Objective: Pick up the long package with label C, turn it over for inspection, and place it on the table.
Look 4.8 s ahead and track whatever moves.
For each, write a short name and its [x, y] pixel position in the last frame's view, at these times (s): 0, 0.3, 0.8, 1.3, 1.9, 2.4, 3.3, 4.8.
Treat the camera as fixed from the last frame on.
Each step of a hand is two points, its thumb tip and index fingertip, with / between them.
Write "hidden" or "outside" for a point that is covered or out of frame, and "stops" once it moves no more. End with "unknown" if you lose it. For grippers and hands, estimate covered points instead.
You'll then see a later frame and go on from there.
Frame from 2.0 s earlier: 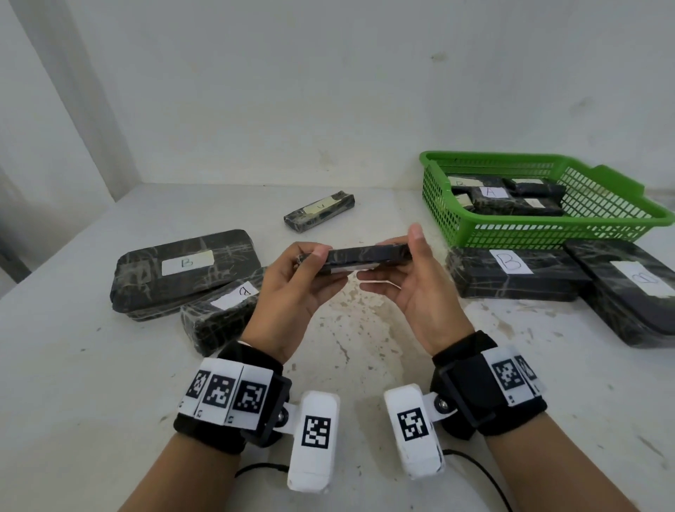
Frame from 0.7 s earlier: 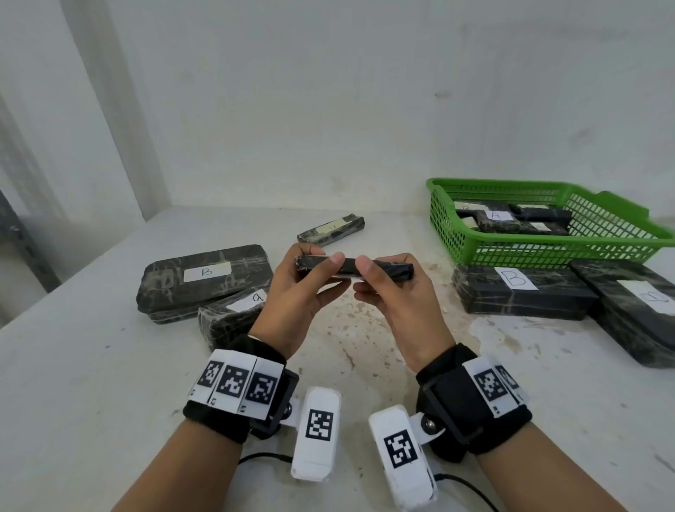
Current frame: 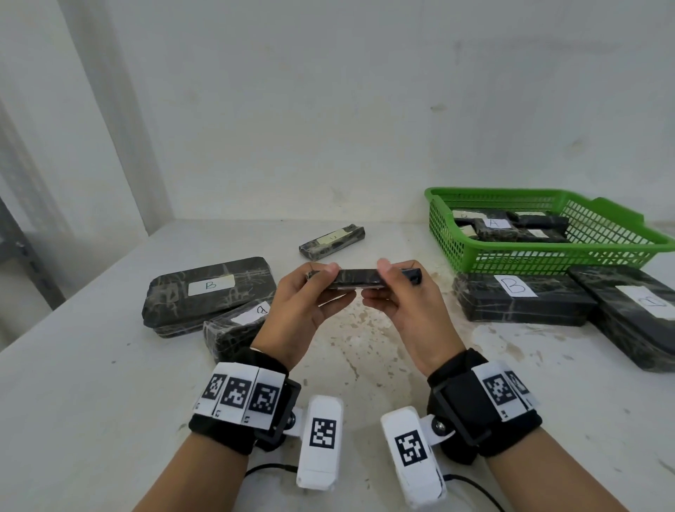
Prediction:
left hand: [331, 266]/[341, 270] [330, 266]/[333, 278] [316, 264]/[332, 257] [314, 265]/[331, 259] [318, 256]/[336, 265] [338, 274]/[341, 263] [344, 283]/[345, 264] [323, 249]/[340, 255]
right hand: [385, 262]/[381, 274] [392, 259]/[386, 273] [387, 268]/[383, 246] [394, 263]/[375, 255] [409, 254]/[383, 262] [400, 256]/[387, 267] [375, 276]/[374, 266] [384, 268]/[378, 266]

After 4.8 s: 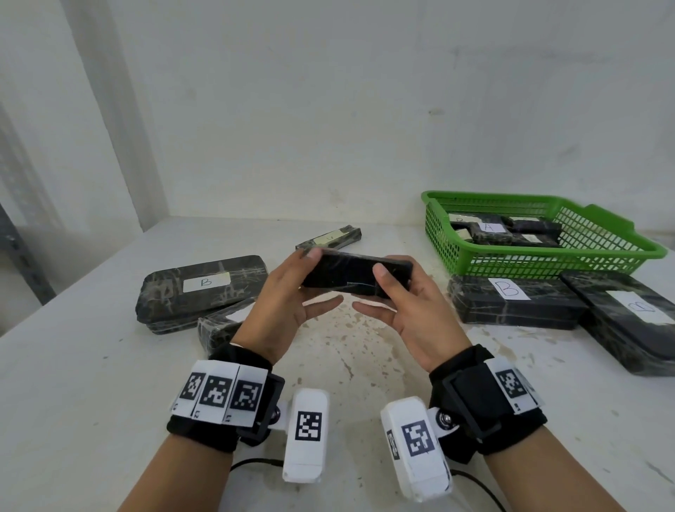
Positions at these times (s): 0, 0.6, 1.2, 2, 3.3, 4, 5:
left hand: [320, 247]/[337, 254] [317, 257]/[330, 263] [330, 263]/[331, 271] [337, 262]/[330, 280] [311, 253]/[328, 253] [340, 271]/[352, 258] [346, 272]/[355, 262]
right hand: [380, 267]/[374, 265] [406, 254]/[385, 266] [393, 257]/[384, 270] [372, 268]/[383, 275] [408, 248]/[374, 237] [385, 262]/[362, 259] [373, 263]/[364, 267]

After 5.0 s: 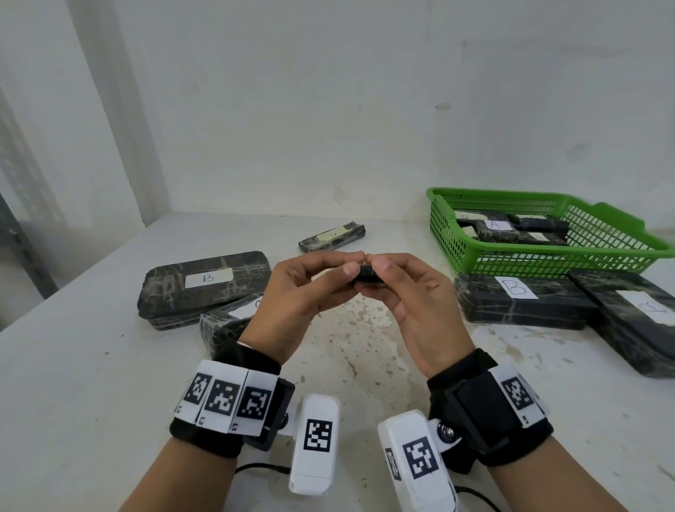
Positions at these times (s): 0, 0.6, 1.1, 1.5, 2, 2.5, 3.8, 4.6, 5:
thin flat black package with white label: [367, 271] [354, 266] [368, 272] [366, 272] [361, 271] [363, 278] [372, 266] [501, 300] [528, 329]
left hand: [352, 269]/[361, 258] [337, 257]/[328, 236] [352, 290]/[353, 261] [352, 267]/[356, 256] [341, 261]/[351, 256] [346, 272]/[355, 264] [325, 264]/[321, 253] [433, 309]/[438, 308] [413, 306]/[422, 308]
right hand: [380, 260]/[370, 263] [361, 293]/[377, 241] [372, 269]/[372, 251] [362, 286]/[357, 261] [381, 264]/[367, 264] [376, 267]/[366, 274] [415, 259]/[415, 263] [550, 303]/[553, 301] [569, 327]/[581, 327]

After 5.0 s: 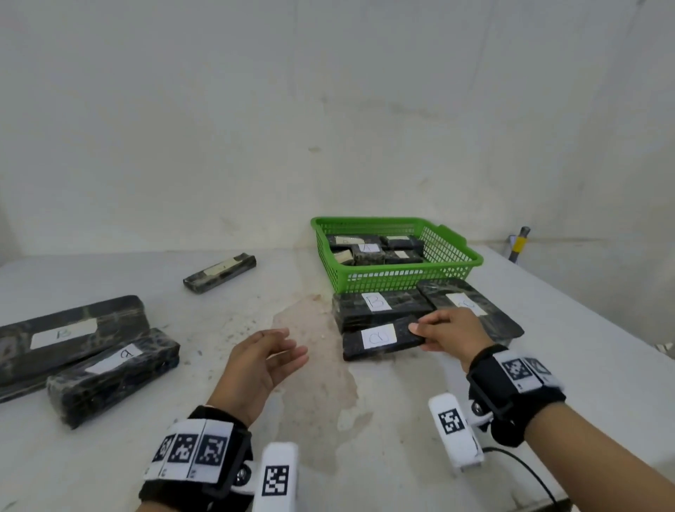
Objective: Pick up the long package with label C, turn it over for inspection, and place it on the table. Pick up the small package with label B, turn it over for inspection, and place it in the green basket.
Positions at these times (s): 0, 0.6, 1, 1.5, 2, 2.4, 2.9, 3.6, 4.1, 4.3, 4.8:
thick plastic-wrapped black package labeled B: [114, 375] [114, 375] [114, 375] [114, 375] [148, 361] [179, 283] [245, 285] [236, 325] [237, 331] [234, 329] [231, 306]
left hand: [284, 333]/[290, 334] [282, 332]/[288, 334] [284, 334]/[288, 335] [188, 321]/[171, 319] [108, 381]/[74, 378] [191, 293]/[136, 305] [180, 281]/[174, 296] [199, 316]/[214, 313] [192, 307]/[221, 316] [197, 312]/[206, 321] [197, 304]/[207, 292]
right hand: [411, 330]/[418, 329] [391, 353]/[387, 328] [393, 353]/[395, 328] [278, 351]/[288, 348] [213, 342]/[213, 351] [227, 273]/[202, 302] [254, 289]/[251, 287] [253, 289]/[238, 309] [251, 301]/[244, 319] [247, 294]/[237, 314] [238, 295]/[239, 291]

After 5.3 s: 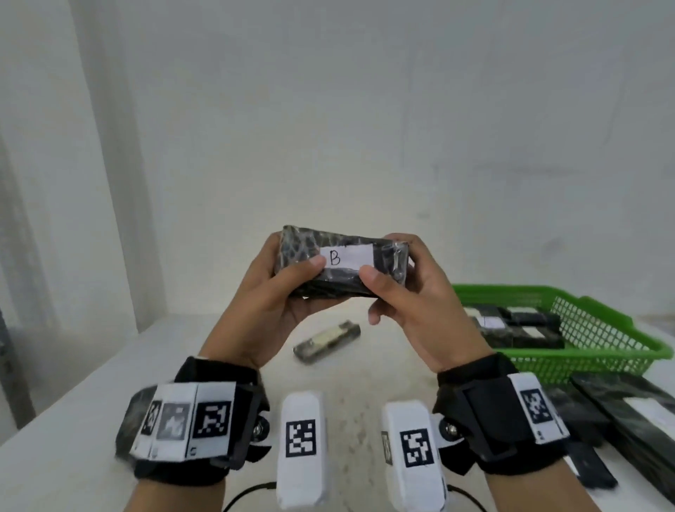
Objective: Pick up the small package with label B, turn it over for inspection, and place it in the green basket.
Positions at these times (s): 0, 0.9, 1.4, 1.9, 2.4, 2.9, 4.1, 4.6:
thick plastic-wrapped black package labeled B: [343, 263] [348, 238] [359, 245] [357, 243] [348, 240] [350, 248] [357, 252] [366, 247]
left hand: [317, 257]/[320, 242] [327, 239]/[324, 218] [323, 215]/[326, 230] [336, 222]/[326, 225] [333, 245]/[320, 219] [309, 229]/[328, 233] [336, 227]/[344, 234] [341, 244]/[341, 231]
right hand: [365, 266]/[376, 245] [378, 238]/[383, 231] [402, 208]/[405, 245] [377, 220]/[400, 249] [360, 258]/[378, 233] [360, 258]/[369, 217] [377, 234]/[387, 246] [386, 237]/[389, 231]

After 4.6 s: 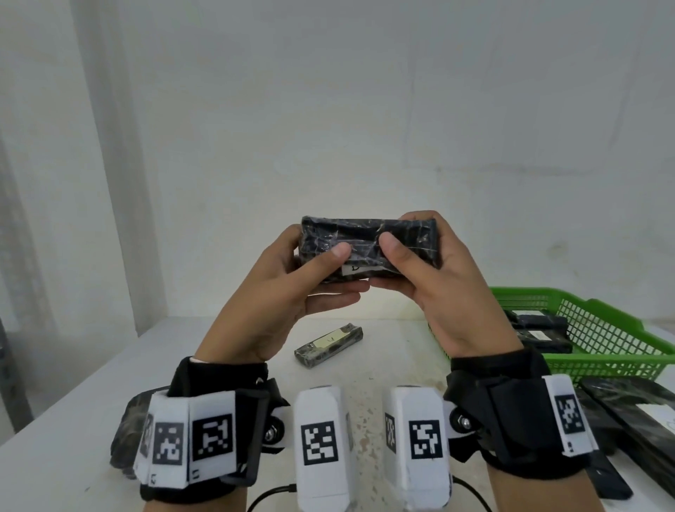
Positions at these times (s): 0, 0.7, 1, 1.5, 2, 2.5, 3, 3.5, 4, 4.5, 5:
thick plastic-wrapped black package labeled B: [369, 248] [357, 250] [350, 248] [357, 249] [361, 255] [365, 256] [363, 245] [353, 247] [358, 239] [350, 245] [357, 250]
left hand: [343, 245]/[343, 233] [306, 233]/[321, 231] [314, 235]/[315, 220] [321, 215]/[324, 225] [342, 224]/[327, 238] [340, 243]/[327, 239] [344, 237]/[329, 220] [317, 245]/[317, 208] [316, 209]/[328, 210] [318, 213]/[323, 235] [330, 221]/[327, 239]
right hand: [390, 238]/[393, 233] [370, 273]/[385, 205] [403, 227]/[372, 226] [413, 217]/[381, 237] [405, 221]/[402, 246] [397, 235]/[412, 253] [395, 243]/[397, 235] [403, 224]/[394, 214] [406, 230]/[398, 216] [407, 217]/[394, 235] [392, 225]/[394, 246]

